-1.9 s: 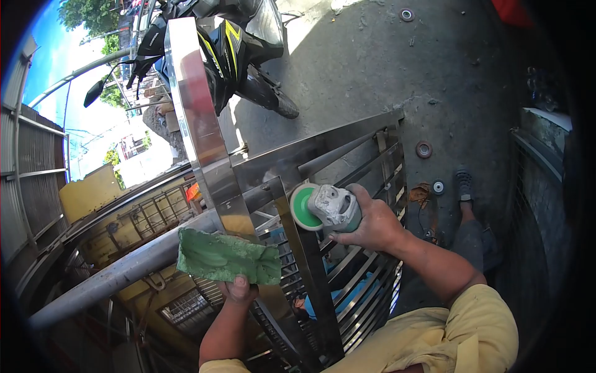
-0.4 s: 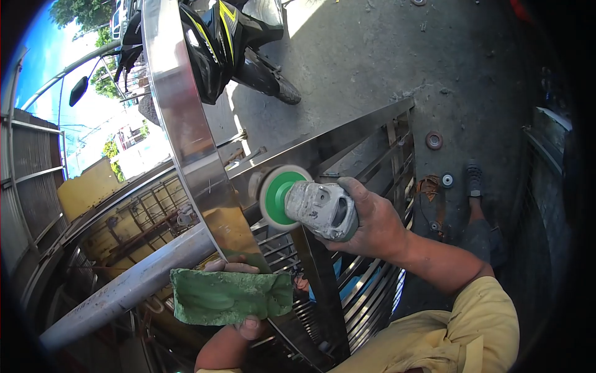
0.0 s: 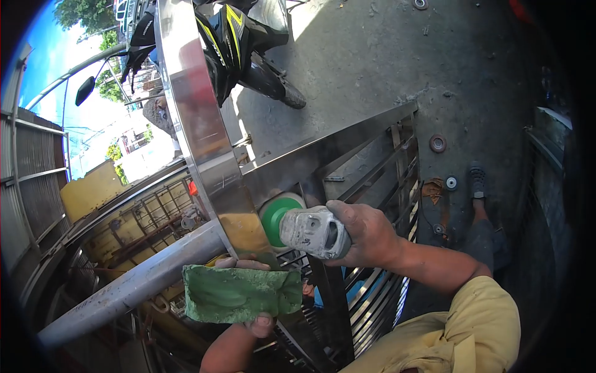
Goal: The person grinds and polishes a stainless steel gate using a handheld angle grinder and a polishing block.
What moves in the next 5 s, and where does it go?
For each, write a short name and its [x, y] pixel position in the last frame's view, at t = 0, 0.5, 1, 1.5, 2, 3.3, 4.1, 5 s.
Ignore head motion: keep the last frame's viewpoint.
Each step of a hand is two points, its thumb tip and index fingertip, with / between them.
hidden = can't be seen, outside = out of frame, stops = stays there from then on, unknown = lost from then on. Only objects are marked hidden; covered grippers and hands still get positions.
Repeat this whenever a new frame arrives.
angle grinder with green disc: [312, 230] [341, 189] [345, 183] [341, 229] [285, 230] outside [345, 359] [380, 196]
green polishing compound block: [241, 294] [243, 292] [243, 289] [248, 265] [236, 284] [282, 326] [255, 325] [227, 262]
left hand: [271, 315]/[227, 257] [277, 316]/[228, 255] [275, 313]/[234, 252] [271, 298]/[241, 255] [253, 313]/[216, 267] [260, 340]/[259, 306] [264, 353]/[253, 304] [355, 292]/[333, 258]
right hand: [327, 256]/[335, 200] [341, 225]/[364, 165] [342, 218]/[367, 159] [362, 258]/[357, 192] [316, 260]/[302, 207] outside/[400, 367] [328, 367]/[374, 347] [367, 243]/[400, 164]

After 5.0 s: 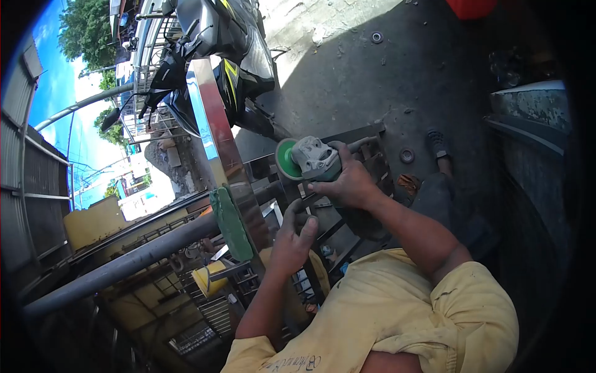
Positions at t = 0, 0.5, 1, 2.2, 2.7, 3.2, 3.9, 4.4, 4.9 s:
angle grinder with green disc: [319, 163] [276, 165] [270, 163] [289, 178] [284, 183] [279, 169] [279, 168] [291, 182] [277, 170]
left hand: [309, 217]/[298, 209] [291, 183]/[298, 168] [288, 185]/[293, 169] [307, 199]/[309, 184] [303, 200]/[303, 186] [301, 187]/[302, 176] [301, 187]/[300, 175] [315, 194]/[317, 184] [306, 180]/[312, 174]
right hand: [314, 189]/[331, 146] [282, 187]/[298, 149] [276, 191]/[292, 148] [290, 202]/[306, 160] [286, 207]/[300, 164] [284, 196]/[297, 152] [286, 194]/[299, 154] [298, 205]/[304, 161] [291, 195]/[287, 148]

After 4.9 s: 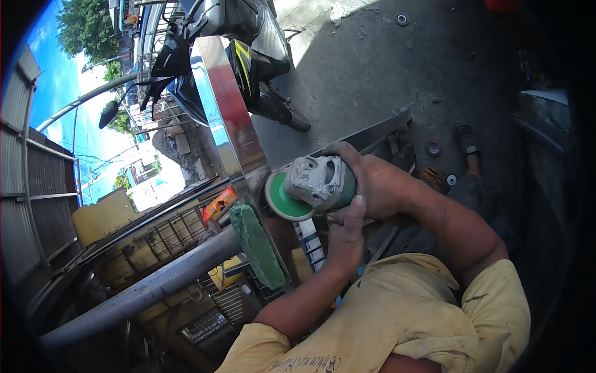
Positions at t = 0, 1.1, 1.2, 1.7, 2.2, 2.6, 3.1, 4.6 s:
angle grinder with green disc: [319, 185] [279, 150] [299, 192] [322, 232] [320, 225] [318, 216] [317, 210] [327, 225]
left hand: [361, 203]/[358, 185] [321, 174]/[323, 155] [340, 211]/[336, 189] [357, 247]/[360, 231] [360, 245]/[367, 232] [360, 240]/[362, 209] [355, 230]/[364, 196] [362, 225]/[363, 222]
right hand: [339, 219]/[332, 156] [297, 189]/[297, 122] [313, 221]/[311, 156] [335, 252]/[334, 196] [339, 252]/[335, 196] [343, 245]/[332, 187] [344, 233]/[331, 179] [336, 250]/[335, 190]

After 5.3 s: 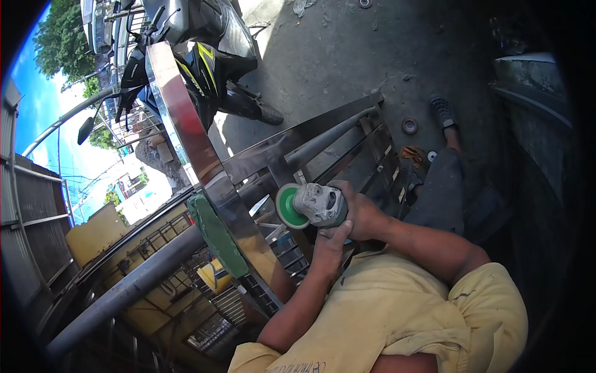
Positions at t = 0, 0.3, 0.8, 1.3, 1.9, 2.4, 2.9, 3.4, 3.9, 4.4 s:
angle grinder with green disc: [319, 205] [301, 172] [308, 163] [354, 159] [286, 176] [362, 213] [344, 259] [239, 253] [286, 336] [213, 248]
green polishing compound block: [217, 235] [217, 235] [217, 235] [217, 235] [210, 221] [286, 293] [295, 310] [296, 317] [297, 323] [302, 326]
left hand: [348, 223]/[349, 218] [333, 192]/[335, 185] [338, 183]/[343, 186] [383, 183]/[387, 176] [213, 254]/[189, 256] [293, 317]/[268, 321] [300, 329]/[283, 336] [304, 337]/[287, 339] [302, 338]/[293, 344] [307, 341]/[302, 348]
right hand: [326, 230]/[332, 182] [312, 201]/[320, 153] [315, 191]/[324, 145] [364, 193]/[362, 135] [312, 232]/[270, 130] [371, 244]/[343, 175] [361, 278]/[322, 237] [257, 277]/[215, 229] [298, 349]/[268, 319] [235, 276]/[196, 216]

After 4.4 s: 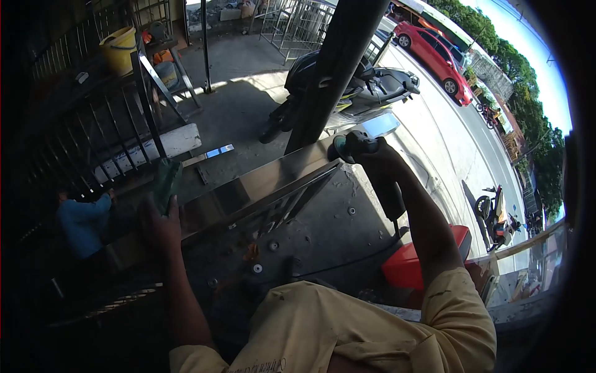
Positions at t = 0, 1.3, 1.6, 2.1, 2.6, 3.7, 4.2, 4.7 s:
angle grinder with green disc: [367, 156] [280, 162] [280, 156] [244, 175] [308, 162] [336, 157] [358, 177] [359, 177]
green polishing compound block: [167, 185] [166, 182] [168, 182] [174, 179] [172, 177] [169, 183] [171, 181] [206, 183]
left hand: [171, 198]/[149, 194] [171, 196]/[150, 193] [171, 197]/[151, 192] [176, 193]/[154, 186] [174, 190]/[153, 182] [160, 195]/[146, 186] [171, 196]/[152, 179] [206, 203]/[185, 175]
right hand: [354, 161]/[370, 148] [267, 181]/[270, 141] [272, 171]/[276, 132] [257, 197]/[256, 149] [287, 185]/[291, 141] [335, 174]/[334, 138] [357, 186]/[359, 162] [365, 185]/[350, 157]

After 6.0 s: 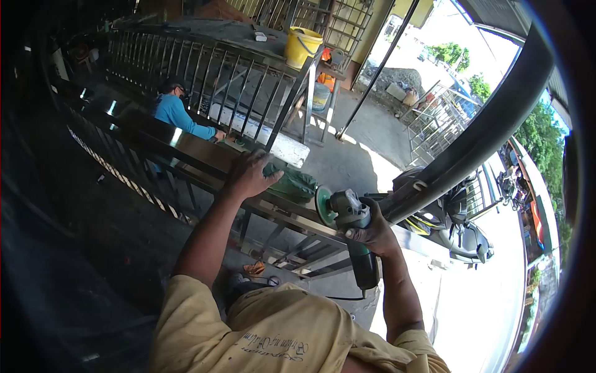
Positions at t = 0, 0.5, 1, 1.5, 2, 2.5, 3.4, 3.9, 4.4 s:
angle grinder with green disc: [353, 220] [334, 191] [338, 197] [358, 267] [424, 312] [429, 296] [349, 277] [310, 249] [350, 247]
green polishing compound block: [290, 182] [282, 178] [288, 180] [293, 185] [406, 237] [400, 233] stops
left hand: [278, 171]/[269, 157] [275, 171]/[268, 162] [275, 172]/[270, 162] [280, 194]/[279, 166] [399, 243]/[397, 222] [399, 305]/[400, 285] [322, 312]/[337, 284] [300, 274]/[304, 254] [336, 255]/[346, 246]
right hand: [346, 236]/[361, 199] [326, 206]/[339, 169] [328, 210]/[346, 181] [350, 274]/[370, 260] [432, 315]/[423, 306] [435, 302]/[425, 288] [340, 281]/[362, 275] [305, 271]/[326, 247] [338, 274]/[369, 233]

